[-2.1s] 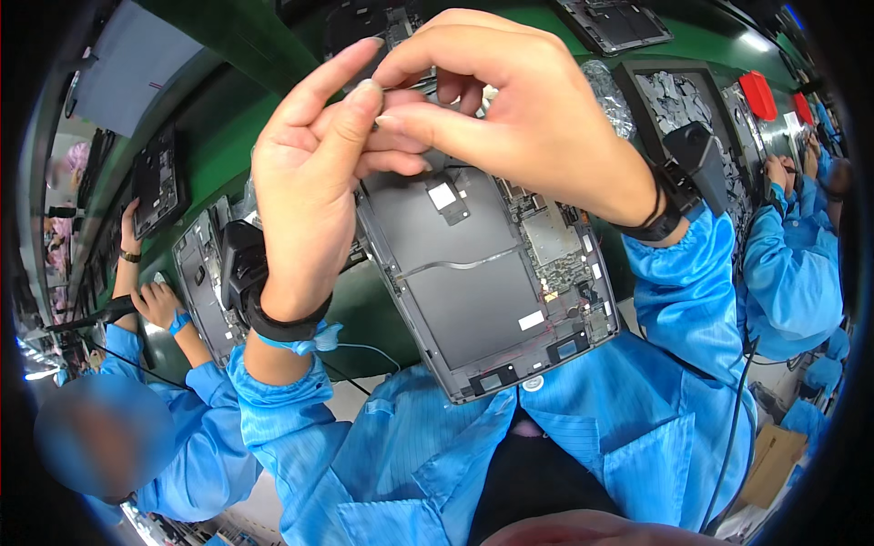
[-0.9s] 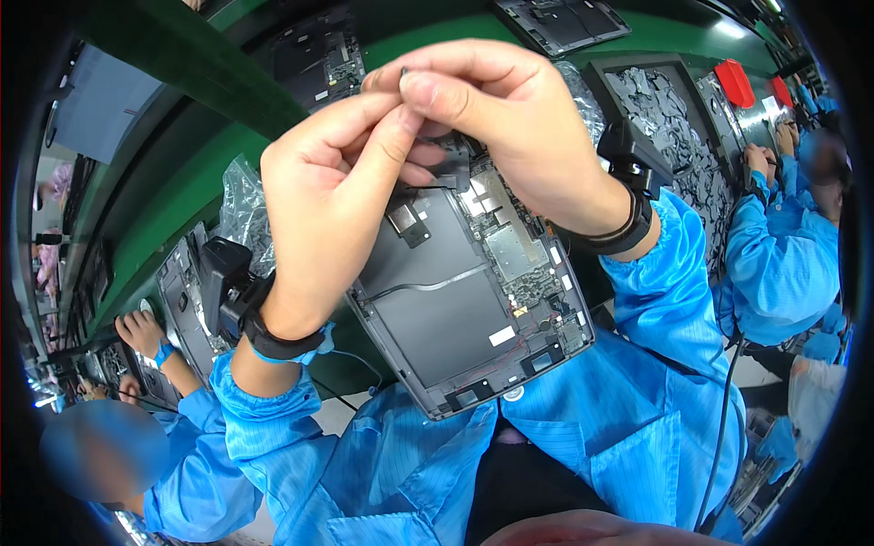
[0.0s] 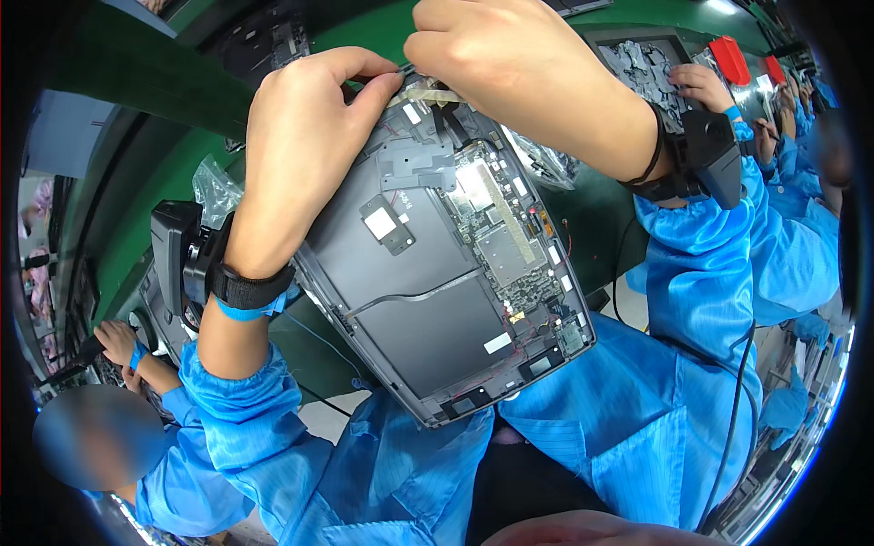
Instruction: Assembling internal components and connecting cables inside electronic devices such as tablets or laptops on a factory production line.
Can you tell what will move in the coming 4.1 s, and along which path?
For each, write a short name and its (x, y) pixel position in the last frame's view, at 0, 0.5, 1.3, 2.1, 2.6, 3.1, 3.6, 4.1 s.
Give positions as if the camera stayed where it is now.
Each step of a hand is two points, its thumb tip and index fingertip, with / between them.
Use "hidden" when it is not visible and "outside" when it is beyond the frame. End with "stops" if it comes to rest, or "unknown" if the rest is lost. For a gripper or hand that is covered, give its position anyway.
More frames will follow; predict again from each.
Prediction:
flat gray cover plate: (417, 167) (417, 167) (417, 167) (430, 90) (424, 82) (422, 85) (410, 88) (410, 88)
left hand: (389, 82)/(383, 72) (387, 83)/(380, 76) (358, 111)/(372, 73) (377, 84)/(377, 65) (388, 78)/(387, 69) (393, 86)/(392, 75) (295, 164)/(256, 91) (338, 277)/(314, 224)
right hand: (457, 84)/(459, 76) (441, 57)/(448, 51) (491, 105)/(480, 84) (489, 128)/(472, 95) (483, 136)/(488, 120) (486, 129)/(483, 109) (516, 126)/(491, 63) (512, 266)/(499, 199)

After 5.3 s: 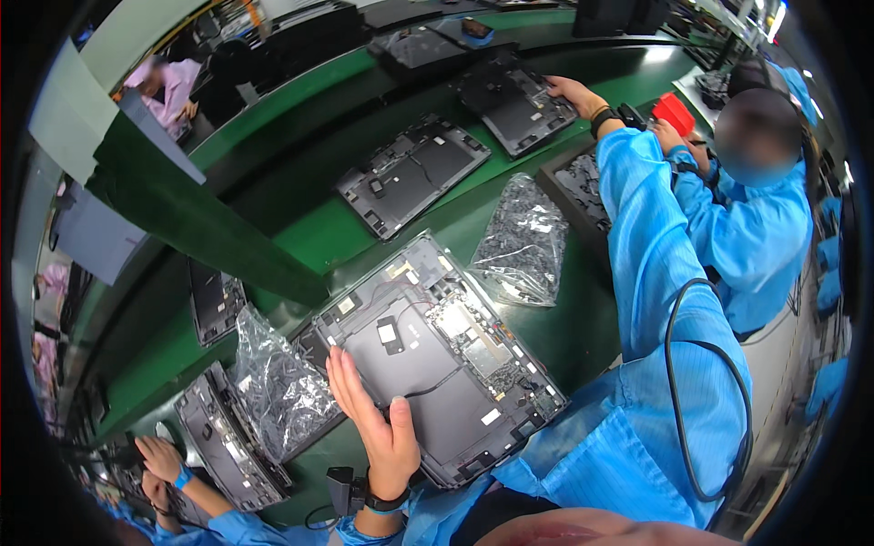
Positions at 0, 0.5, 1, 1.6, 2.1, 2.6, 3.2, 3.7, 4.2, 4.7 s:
open gray tablet chassis: (516, 104) (479, 148) stops
open gray tablet chassis: (412, 175) (400, 178) (424, 158) (408, 348) (429, 380) (456, 391) (447, 379) (441, 380) (448, 382) (448, 382)
left hand: (402, 397)/(342, 355) (402, 392)/(341, 350) (397, 285)/(411, 263) (281, 354)/(309, 327) (320, 389)/(332, 387) (424, 307)/(418, 267) (458, 388)/(467, 348) (317, 383)/(313, 377) (350, 373)/(341, 358) (342, 379)/(338, 368)
right hand: (547, 92)/(535, 78) (436, 153)/(457, 139) (480, 115)/(475, 117) (563, 253)/(550, 246) (519, 297)/(519, 292) (517, 277)/(516, 269) (438, 248)/(432, 235) (460, 242)/(457, 232) (485, 237)/(462, 217) (493, 265)/(475, 260)

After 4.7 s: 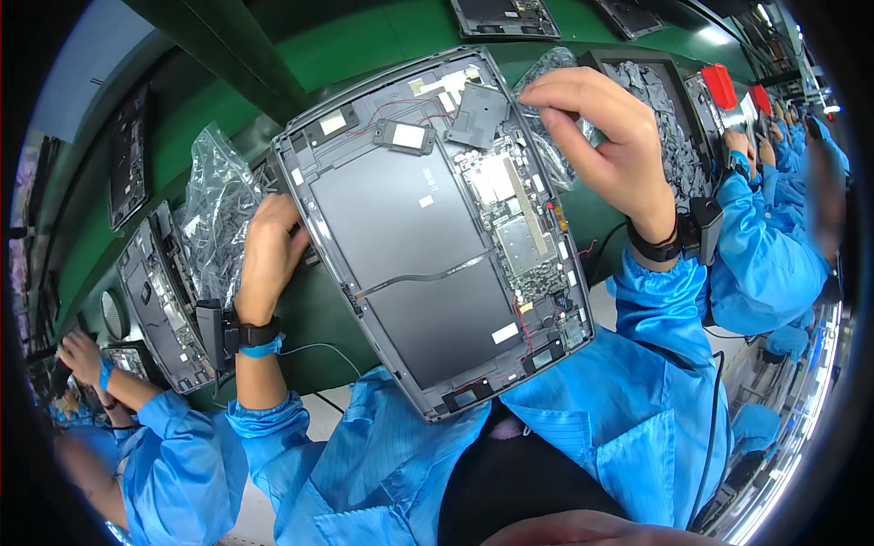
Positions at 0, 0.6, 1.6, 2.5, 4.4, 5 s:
flat gray cover plate: (478, 116) (478, 116) (478, 116) (478, 116) (483, 124) (467, 83)
small thin gray strip: hidden hidden (398, 166) (447, 58) hidden hidden
left hand: (308, 228)/(306, 212) (320, 237)/(318, 232) (373, 177)/(349, 100) (422, 68)/(413, 52) (427, 71)/(421, 65) (428, 73)/(422, 66)
right hand: (551, 112)/(536, 96) (565, 146)/(546, 135) (450, 148)/(439, 124) (484, 61)/(476, 44) (516, 168)/(514, 136) (514, 127)/(496, 101)

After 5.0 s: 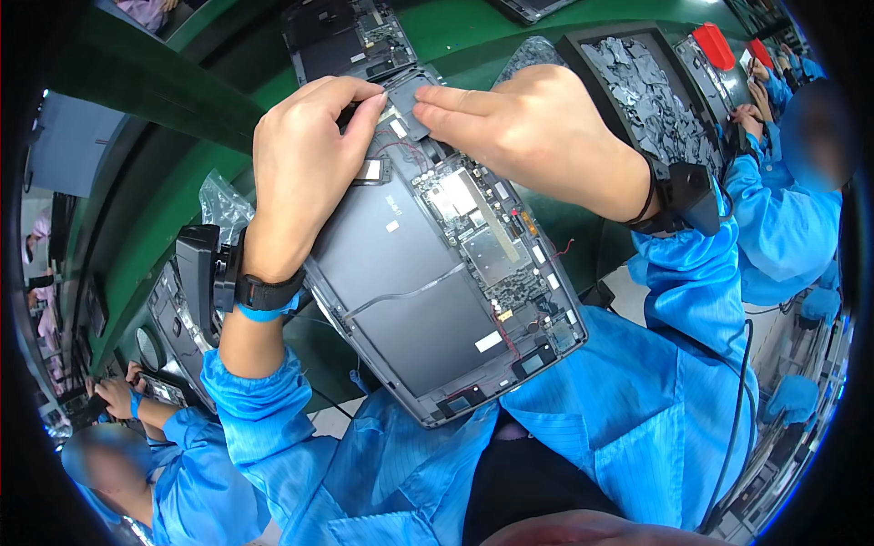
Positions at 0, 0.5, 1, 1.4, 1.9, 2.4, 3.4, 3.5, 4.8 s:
open gray tablet chassis: (437, 259) (437, 259) (446, 259) (438, 257) (410, 222) outside (309, 41) stops
open gray tablet chassis: (533, 8) (533, 8) (533, 8) (533, 8) (533, 8) (489, 7) (467, 8) (461, 9) (421, 275)
small black speaker with white label: (371, 171) (371, 171) (361, 161) (365, 188) (365, 188) hidden hidden hidden hidden
left hand: (378, 101)/(373, 95) (376, 106)/(375, 96) (376, 157)/(372, 141) (288, 214)/(245, 161) (342, 322)/(295, 258) (296, 278)/(260, 217) (281, 271)/(237, 234) (278, 271)/(231, 234) (273, 306)/(300, 270)
right hand: (470, 136)/(446, 115) (472, 139)/(444, 115) (416, 103)/(400, 44) (460, 131)/(432, 82) (541, 247)/(518, 138) outside outside outside (511, 145)/(508, 139)

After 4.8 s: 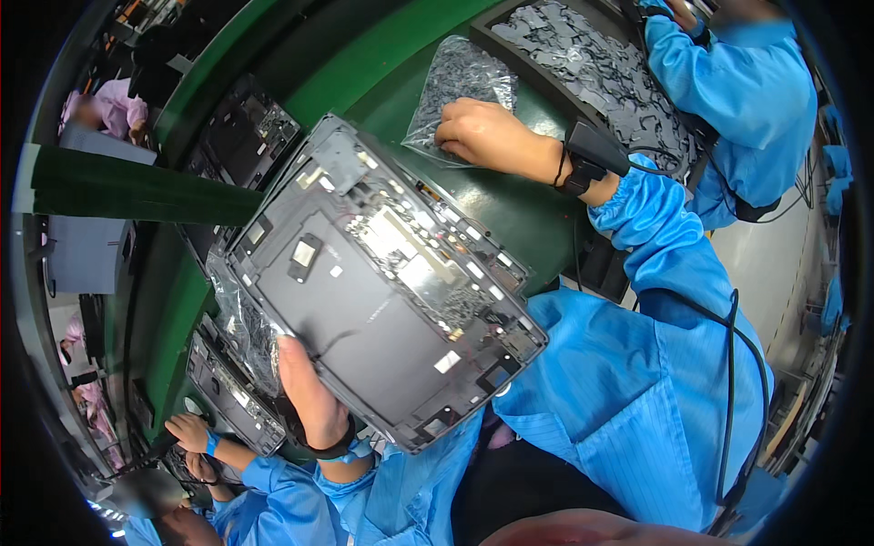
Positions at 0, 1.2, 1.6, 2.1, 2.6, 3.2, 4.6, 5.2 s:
small thin gray strip: hidden hidden hidden hidden hidden (269, 239) (317, 165) hidden
left hand: (274, 338)/(294, 306) (343, 213)/(334, 209) (241, 333)/(237, 318) (295, 311)/(290, 308) (292, 313)/(289, 307) (253, 262)/(226, 220) (309, 180)/(303, 175) (321, 240)/(295, 209)
right hand: (447, 145)/(443, 141) (345, 126)/(353, 121) (342, 143)/(333, 134) (361, 132)/(336, 135) (352, 137)/(327, 128) (297, 218)/(275, 210) (335, 153)/(328, 147) (333, 139)/(328, 131)

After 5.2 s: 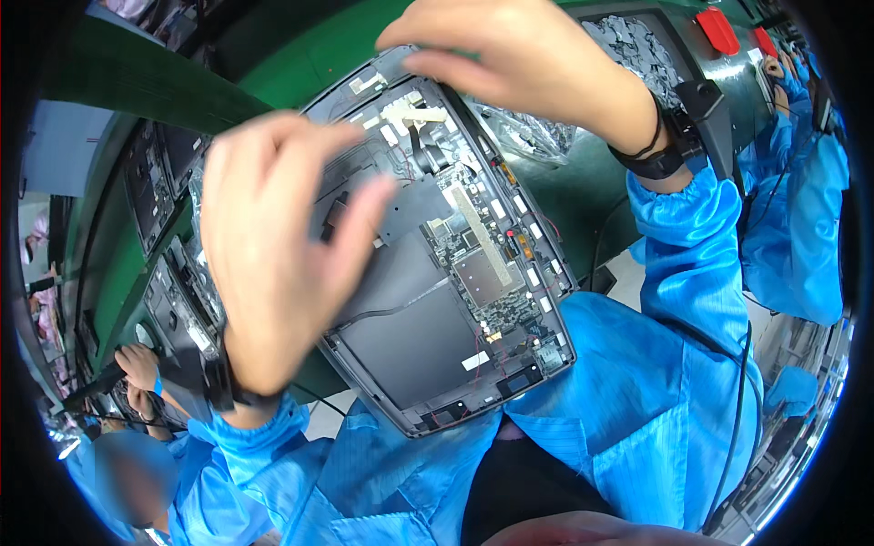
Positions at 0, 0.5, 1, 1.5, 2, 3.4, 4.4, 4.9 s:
open gray tablet chassis: hidden hidden hidden hidden hidden outside outside (441, 71)
flat gray cover plate: (412, 205) (390, 197) (403, 172) (393, 110) (394, 106) hidden hidden hidden
left hand: (369, 191)/(353, 142) (374, 237)/(359, 180) (342, 220)/(363, 162) (355, 106)/(352, 94) (330, 119)/(335, 86) (257, 273)/(240, 238) (284, 162)/(281, 96) (202, 117)/(267, 70)
right hand: (421, 71)/(418, 59) (492, 136)/(475, 128) (460, 181)/(440, 164) (455, 153)/(436, 124) (436, 179)/(430, 138) outside outside (684, 130)/(618, 79)

